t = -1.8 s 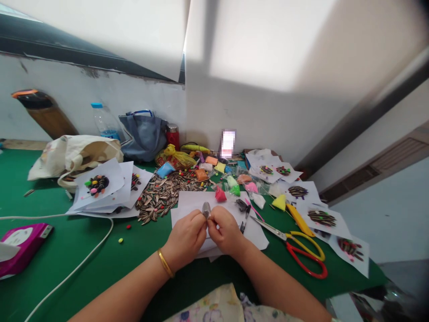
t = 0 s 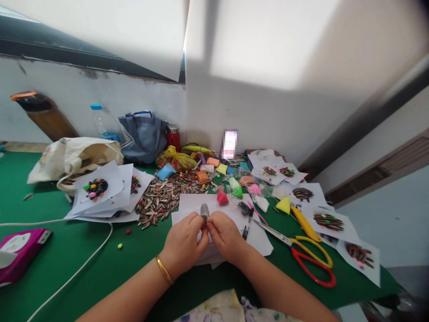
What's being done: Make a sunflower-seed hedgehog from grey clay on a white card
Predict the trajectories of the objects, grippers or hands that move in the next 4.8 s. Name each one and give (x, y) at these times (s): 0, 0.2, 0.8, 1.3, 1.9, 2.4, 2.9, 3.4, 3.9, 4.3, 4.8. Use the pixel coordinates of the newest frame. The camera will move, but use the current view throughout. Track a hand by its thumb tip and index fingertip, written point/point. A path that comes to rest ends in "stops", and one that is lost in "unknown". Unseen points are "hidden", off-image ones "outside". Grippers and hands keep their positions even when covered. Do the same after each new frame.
small plastic bag of grey clay: (204, 213) (205, 213) (205, 213) (203, 214) (210, 223) (211, 225) (208, 222) (212, 220) (212, 221) (212, 223) (212, 219)
left hand: (204, 229)/(204, 234) (206, 229)/(205, 238) (206, 228)/(205, 237) (205, 230)/(202, 239) (201, 222)/(200, 233) (206, 223)/(205, 236) (203, 222)/(202, 233) (200, 217)/(197, 231) (202, 220)/(200, 234) (203, 220)/(200, 234) (199, 215)/(198, 230)
right hand: (209, 224)/(208, 231) (210, 225)/(210, 232) (210, 225)/(210, 232) (210, 229)/(214, 234) (203, 248)/(206, 207) (210, 229)/(208, 225) (205, 233)/(201, 210) (207, 230)/(206, 205) (209, 226)/(205, 216) (205, 234)/(205, 213) (206, 229)/(207, 206)

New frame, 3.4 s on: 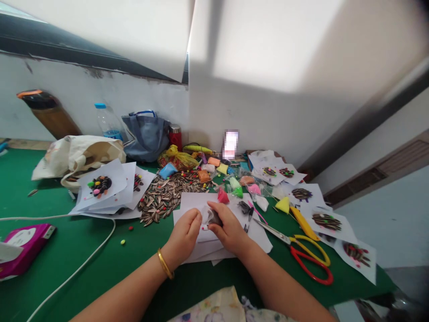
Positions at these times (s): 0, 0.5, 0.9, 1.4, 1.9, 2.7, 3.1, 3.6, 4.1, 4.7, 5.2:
left hand: (202, 215)/(199, 228) (204, 217)/(201, 230) (204, 218)/(201, 231) (201, 212)/(199, 227) (204, 221)/(202, 232) (200, 215)/(200, 221) (205, 221)/(207, 213) (207, 225)/(205, 220) (207, 226)/(209, 216) stops
right hand: (209, 227)/(207, 203) (210, 223)/(207, 214) (206, 231)/(206, 210) (207, 226)/(208, 204) (212, 228)/(208, 221) (212, 224)/(209, 213) (214, 223)/(210, 216) (210, 227)/(206, 217) (211, 227)/(207, 216) (208, 229)/(204, 219) (212, 221)/(210, 221)

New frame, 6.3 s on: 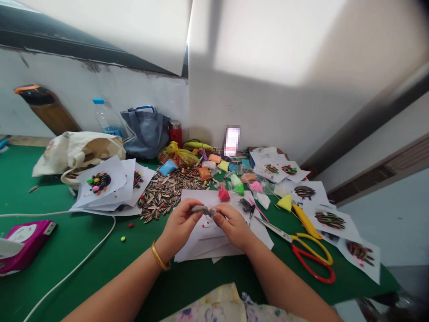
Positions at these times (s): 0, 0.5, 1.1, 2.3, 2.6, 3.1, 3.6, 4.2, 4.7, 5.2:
small plastic bag of grey clay: (212, 213) (212, 213) (213, 217) (210, 221) (213, 220) (221, 222) (248, 193) (251, 195) stops
piece of grey clay: (199, 209) (199, 211) (198, 213) (192, 207) (194, 221) (194, 217) (190, 217) hidden hidden hidden
left hand: (202, 211)/(203, 207) (205, 215)/(203, 207) (205, 217)/(202, 209) (187, 203)/(192, 199) (204, 221)/(210, 213) (206, 219)/(207, 210) (191, 201)/(194, 206) unknown
right hand: (214, 215)/(208, 214) (214, 215)/(208, 213) (214, 212)/(207, 216) (212, 213)/(205, 221) (216, 211)/(208, 217) (221, 206)/(213, 210) (252, 184)/(250, 182) unknown

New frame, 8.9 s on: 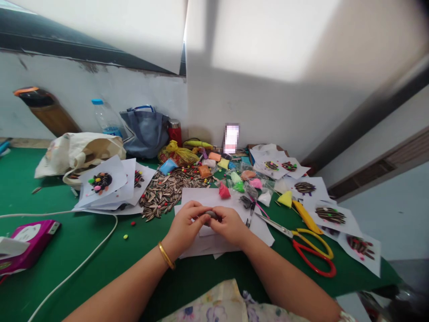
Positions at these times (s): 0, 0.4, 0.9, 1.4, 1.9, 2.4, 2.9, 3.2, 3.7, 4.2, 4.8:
piece of grey clay: (210, 214) (209, 214) (209, 214) (207, 213) (208, 217) (209, 216) (207, 216) (208, 218) (209, 216) (206, 221) (206, 219)
left hand: (209, 215)/(213, 209) (208, 215)/(211, 208) (206, 213)/(209, 212) (201, 208)/(205, 204) (208, 215)/(210, 208) (207, 214)/(210, 213) (207, 213)/(207, 210) (205, 211)/(206, 213) (207, 212)/(206, 204) (208, 212)/(208, 213) (206, 210)/(208, 205)

